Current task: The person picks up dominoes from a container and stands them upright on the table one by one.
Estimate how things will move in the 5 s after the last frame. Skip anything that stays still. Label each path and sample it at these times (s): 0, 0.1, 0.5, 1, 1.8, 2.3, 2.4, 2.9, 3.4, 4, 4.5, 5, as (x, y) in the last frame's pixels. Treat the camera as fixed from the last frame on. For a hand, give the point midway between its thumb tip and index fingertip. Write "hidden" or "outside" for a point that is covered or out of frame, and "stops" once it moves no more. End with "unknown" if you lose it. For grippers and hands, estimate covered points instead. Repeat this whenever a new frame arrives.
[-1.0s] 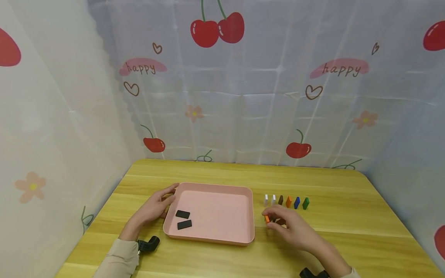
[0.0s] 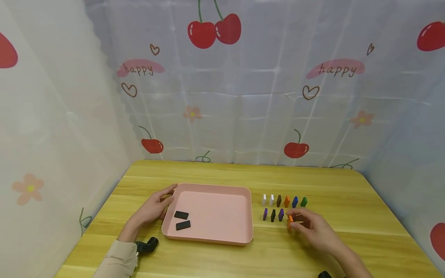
right hand: (289, 219) (290, 217) (290, 214) (290, 212) (288, 211) (277, 202) (272, 201) (243, 205) (222, 207) (205, 201) (191, 202) (181, 209)

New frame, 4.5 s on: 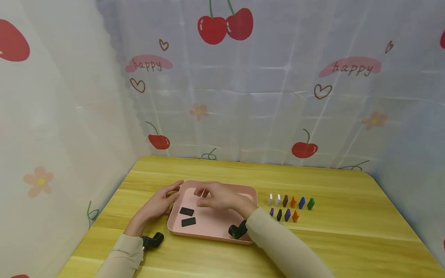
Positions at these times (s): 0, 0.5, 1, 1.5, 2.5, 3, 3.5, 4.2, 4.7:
black domino: (186, 212) (186, 212) (185, 211) (187, 207) (194, 202) (204, 202) (216, 207) (236, 216) (250, 222)
right hand: (198, 200) (187, 207) (184, 213) (187, 213) (193, 203) (202, 205) (216, 211) (235, 219) (248, 225)

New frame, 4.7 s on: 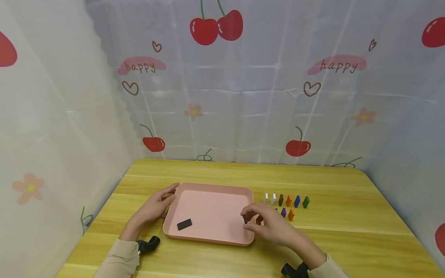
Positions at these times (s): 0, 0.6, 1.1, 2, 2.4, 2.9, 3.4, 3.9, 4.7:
black domino: (246, 219) (267, 220) (288, 222) (302, 215) (301, 213) stops
right hand: (244, 221) (264, 223) (284, 225) (302, 213) (300, 211) (299, 207) (281, 204) (254, 205) (222, 200)

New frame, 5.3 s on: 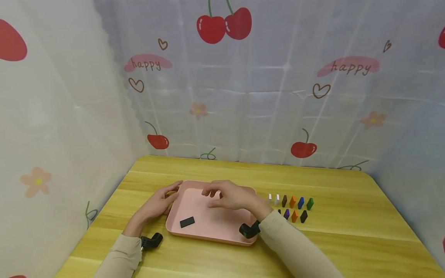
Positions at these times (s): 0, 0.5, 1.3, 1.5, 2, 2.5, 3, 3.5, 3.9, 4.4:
black domino: (187, 222) (187, 222) (186, 222) (186, 222) (187, 222) (189, 218) (201, 207) (216, 210) (225, 214) (240, 218)
right hand: (207, 202) (194, 209) (187, 224) (188, 225) (188, 225) (192, 221) (202, 210) (217, 213) (226, 218) (240, 221)

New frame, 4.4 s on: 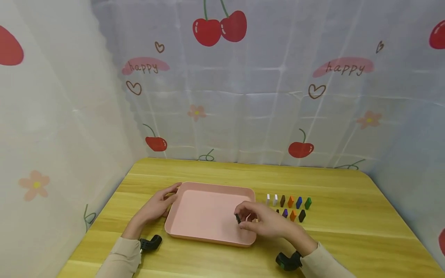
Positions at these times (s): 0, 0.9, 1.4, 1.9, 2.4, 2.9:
black domino: (238, 219) (261, 226) (280, 231) (301, 232) (313, 224) (312, 217)
right hand: (239, 221) (260, 226) (279, 230) (301, 232) (313, 222) (313, 215)

